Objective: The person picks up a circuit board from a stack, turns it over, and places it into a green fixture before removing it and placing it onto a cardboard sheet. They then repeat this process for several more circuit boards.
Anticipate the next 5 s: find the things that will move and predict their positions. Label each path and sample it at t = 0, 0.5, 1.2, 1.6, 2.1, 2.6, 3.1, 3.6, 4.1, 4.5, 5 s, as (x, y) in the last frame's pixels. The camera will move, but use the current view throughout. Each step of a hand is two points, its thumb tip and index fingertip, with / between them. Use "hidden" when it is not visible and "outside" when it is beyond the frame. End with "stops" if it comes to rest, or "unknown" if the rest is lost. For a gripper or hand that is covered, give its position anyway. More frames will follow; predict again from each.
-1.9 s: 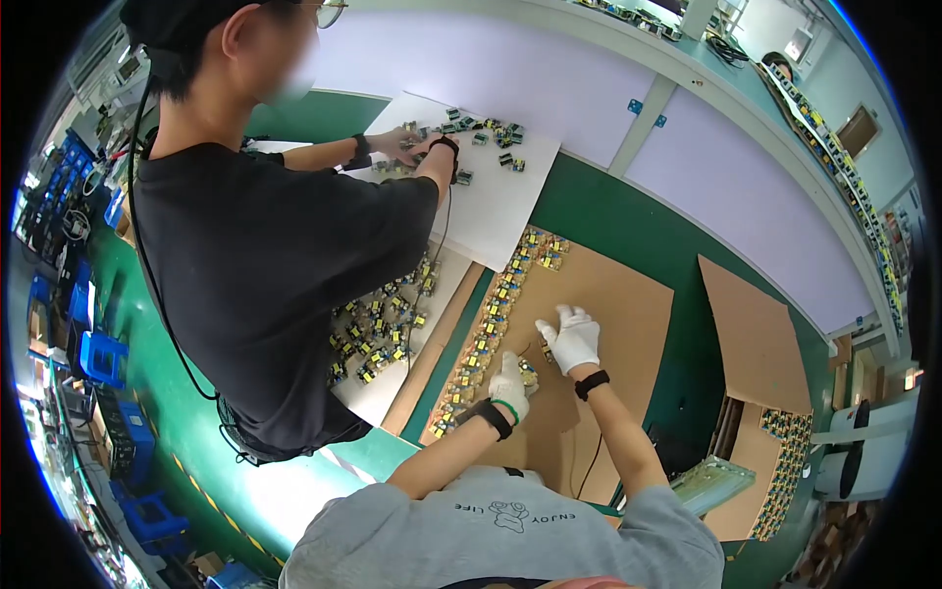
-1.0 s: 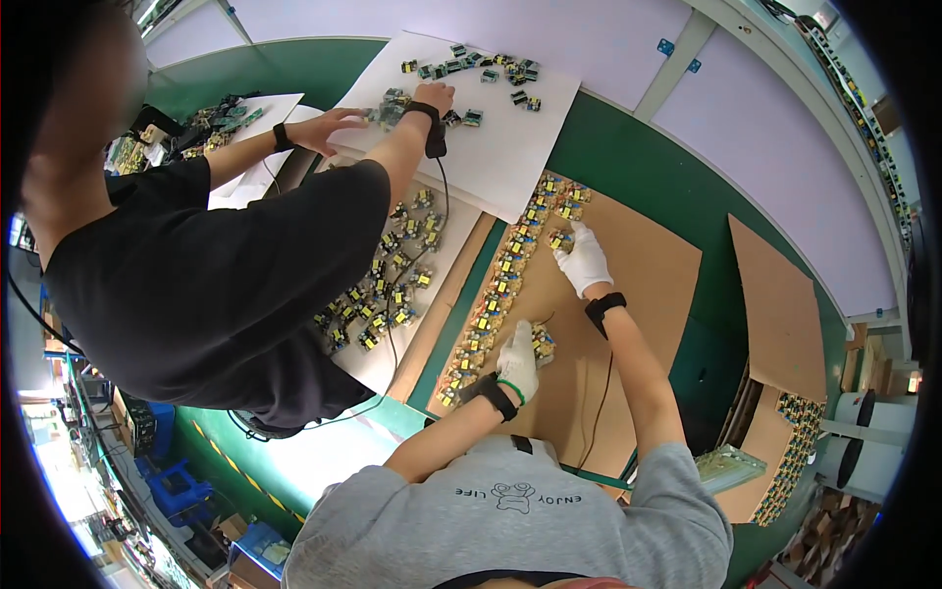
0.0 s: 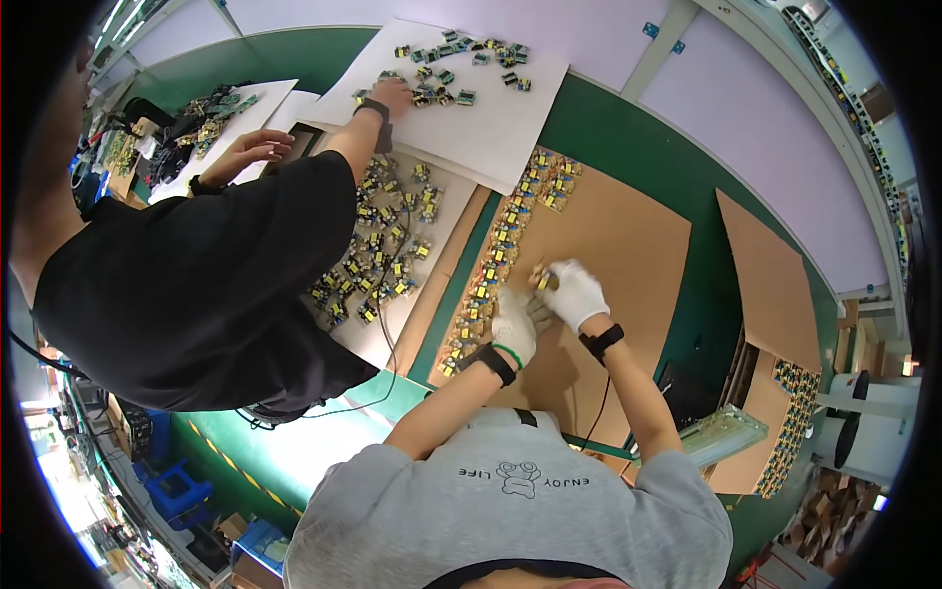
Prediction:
small yellow circuit board: (543, 278) (540, 222) (542, 216) (537, 208) stops
strip of joined circuit boards: hidden hidden hidden (779, 359) (779, 359) (779, 359) (772, 354) (769, 361) (730, 417) (740, 455) (684, 442)
left hand: (503, 285)/(533, 290) (504, 289)/(532, 290) (506, 288)/(533, 294) (494, 278)/(516, 283) (499, 276)/(520, 278) (499, 280)/(513, 278) (499, 285)/(516, 290) (519, 291)/(518, 305) (522, 290)/(528, 297) (524, 291)/(529, 294) (536, 292)/(525, 309)
right hand: (540, 289)/(550, 271) (533, 231)/(550, 215) (537, 226)/(554, 216) (559, 251)/(573, 250) (724, 427)/(724, 428) (758, 403)/(761, 406) (761, 359)/(771, 358) (757, 360)/(760, 363) (736, 420)/(739, 433) (749, 447)/(743, 454) (686, 452)/(692, 455)

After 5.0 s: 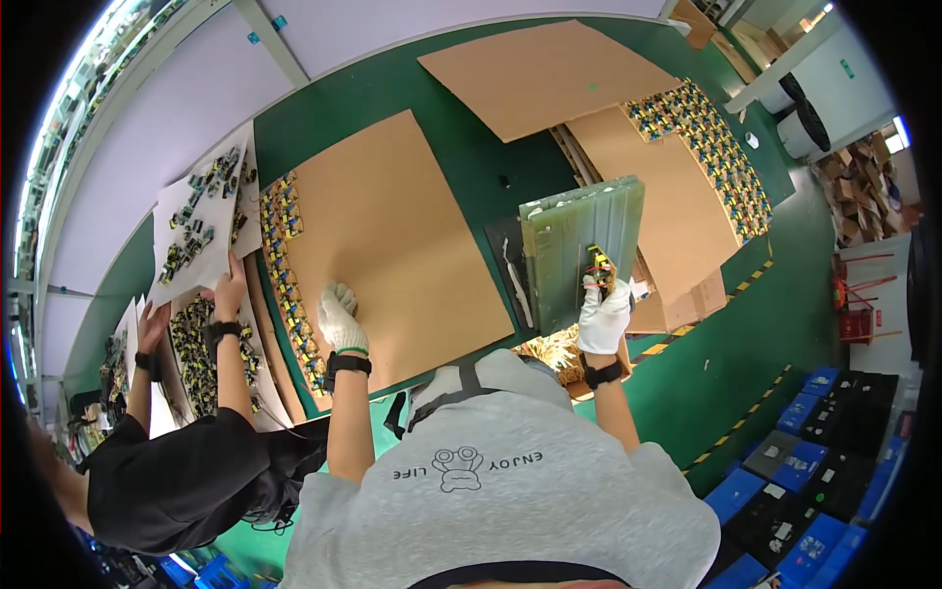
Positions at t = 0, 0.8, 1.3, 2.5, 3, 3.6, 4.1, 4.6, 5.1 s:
strip of joined circuit boards: (601, 271) (603, 273) (571, 287) (609, 253) (610, 257) (578, 270) (441, 278) (399, 310) (385, 325)
left hand: (331, 284)/(333, 302) (331, 285)/(340, 291) (542, 334)/(540, 307) (498, 303)/(471, 269) (500, 298)/(477, 274) (469, 293)/(467, 279) (432, 317)/(427, 289) (373, 339)/(382, 318) (371, 344)/(379, 333)
right hand: (592, 282)/(604, 278) (613, 263)/(613, 266) (583, 291)/(594, 269) (602, 266)/(613, 268) (615, 259)/(617, 260) (592, 264)/(579, 257) (493, 243)/(479, 230) (372, 256)/(391, 282) (354, 245)/(367, 226)

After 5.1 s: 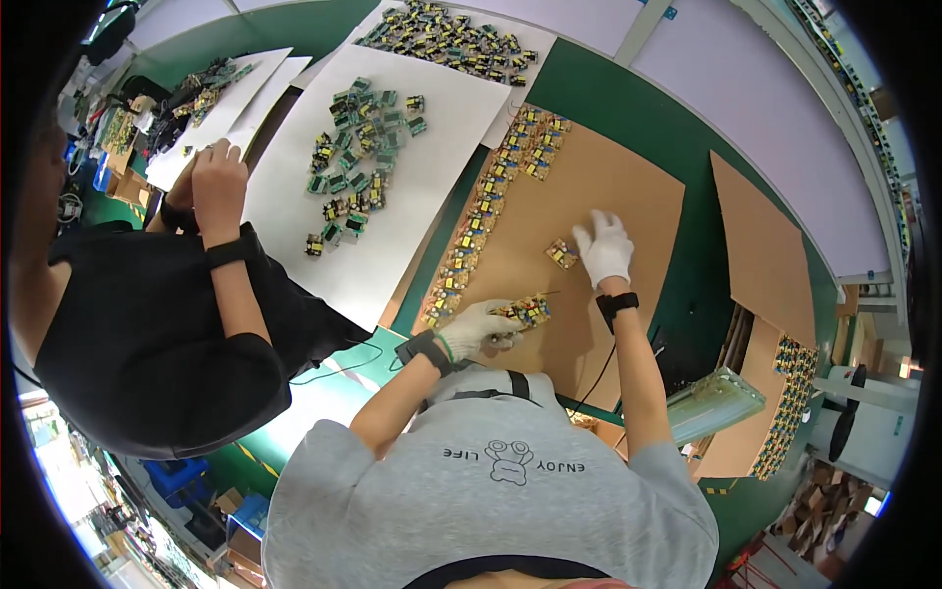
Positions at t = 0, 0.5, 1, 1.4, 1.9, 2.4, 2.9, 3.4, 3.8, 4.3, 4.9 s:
strip of joined circuit boards: (523, 312) (518, 313) (521, 314) (526, 280) (534, 285) (522, 306) (517, 328) (510, 327) (511, 322) (521, 300) (516, 297)
small yellow circuit board: (561, 255) (527, 216) (534, 183) stops
small yellow circuit board: hidden hidden hidden hidden hidden (546, 284) (545, 273) (545, 263) (524, 208) (521, 199) (521, 199)
left hand: (516, 326)/(523, 319) (510, 323)/(517, 313) (514, 323)/(521, 311) (519, 299)/(526, 283) (528, 302)/(533, 287) (526, 315)/(536, 299) (518, 336)/(531, 320) (517, 329)/(520, 314) (516, 331)/(519, 318) (518, 311)/(528, 289) (521, 311)/(525, 288)
right hand: (570, 238)/(586, 231) (527, 227)/(537, 209) (531, 196)/(545, 172) (546, 230)/(540, 252) (560, 239)/(545, 260) (555, 248)/(542, 272) (521, 278)/(531, 290) (544, 278)/(558, 258) (526, 219)/(534, 205) (533, 221)/(540, 220) (530, 262)/(525, 281)

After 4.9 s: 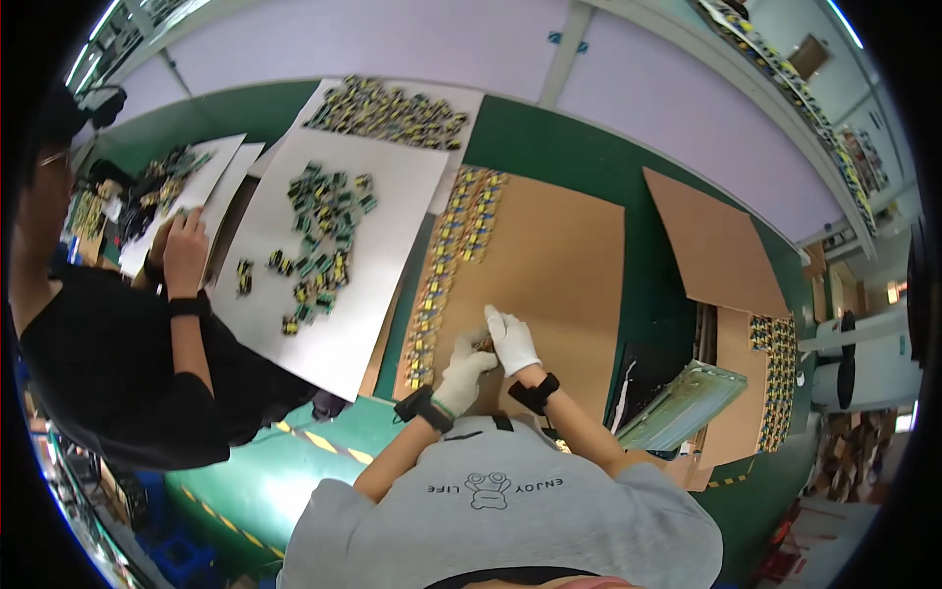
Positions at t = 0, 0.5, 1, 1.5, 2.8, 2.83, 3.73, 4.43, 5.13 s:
strip of joined circuit boards: (484, 345) (480, 354) (476, 362) (475, 360) (470, 345) (472, 346) (466, 290) (471, 289) (478, 286)
small yellow circuit board: hidden hidden (504, 323) (476, 281) (473, 268) stops
left hand: (491, 356)/(491, 335) (450, 329)/(466, 335) (467, 333)/(476, 343) (459, 335)/(475, 342) (450, 333)/(472, 331) stops
right hand: (491, 309)/(490, 328) (479, 322)/(475, 329) (511, 317)/(533, 301) (479, 293)/(485, 274) (471, 353)/(475, 326) (472, 355)/(472, 332) (470, 299)/(480, 283) (472, 295)/(479, 283) (464, 301)/(493, 268)

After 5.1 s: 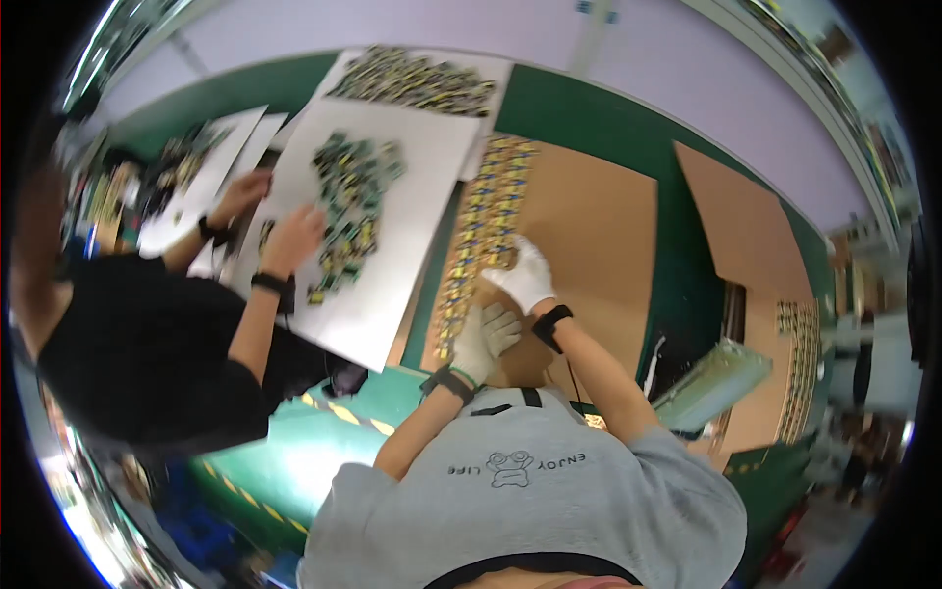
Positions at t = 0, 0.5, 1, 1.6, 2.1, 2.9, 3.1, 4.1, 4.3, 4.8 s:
strip of joined circuit boards: hidden (793, 313) (793, 313) (774, 307) (763, 358) (731, 403) (730, 393) (708, 405) (712, 408) (697, 394)
left hand: (477, 304)/(502, 306) (464, 300)/(484, 299) (454, 299)/(473, 300) (455, 303)/(473, 309) (450, 299)/(469, 301) (450, 296)/(469, 298) (439, 307)/(461, 308) (474, 299)/(493, 302) (572, 312)/(580, 315) (669, 368)/(662, 365)
right hand: (488, 272)/(517, 238) (606, 363)/(611, 353) (754, 370)/(762, 377) (753, 312)/(761, 325) (748, 355)/(752, 371) (693, 403)/(699, 410) (703, 395)/(709, 404) (716, 395)/(714, 398) (706, 403)/(707, 402) (702, 407)/(705, 402)

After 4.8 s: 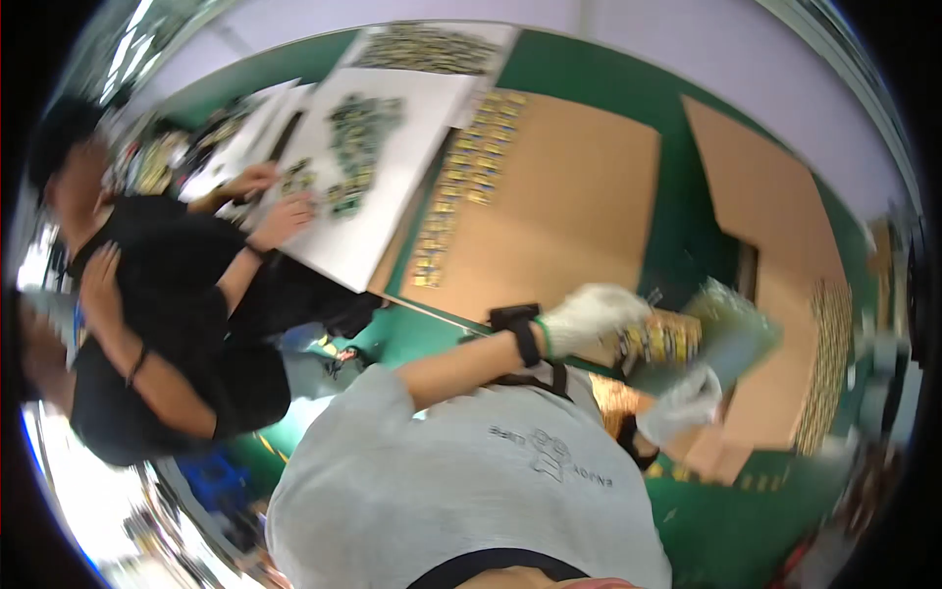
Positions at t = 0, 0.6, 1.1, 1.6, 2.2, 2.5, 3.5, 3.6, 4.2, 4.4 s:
strip of joined circuit boards: (658, 339) (713, 382) (716, 374) (712, 375) (587, 309) (539, 275) (482, 286) (484, 288) (485, 264) (493, 265)
small yellow circuit board: hidden hidden hidden hidden hidden hidden (513, 249) (502, 244) (486, 212) (489, 208)
left hand: (641, 316)/(640, 316) (624, 339)/(618, 326) (599, 309)/(595, 313) (599, 308)/(596, 309) (576, 333)/(581, 283) (532, 292)/(531, 258) (487, 300)/(468, 271) (482, 291)/(463, 264) (416, 111)/(404, 93) (402, 91)/(392, 76)
right hand: (690, 377)/(696, 373) (689, 389)/(701, 389) (700, 377)/(707, 382) (712, 385)/(707, 383) (650, 261)/(611, 270) (578, 243)/(569, 252) (509, 256)/(521, 240) (501, 253)/(509, 233) (487, 223)/(494, 202) (488, 225)/(503, 236)

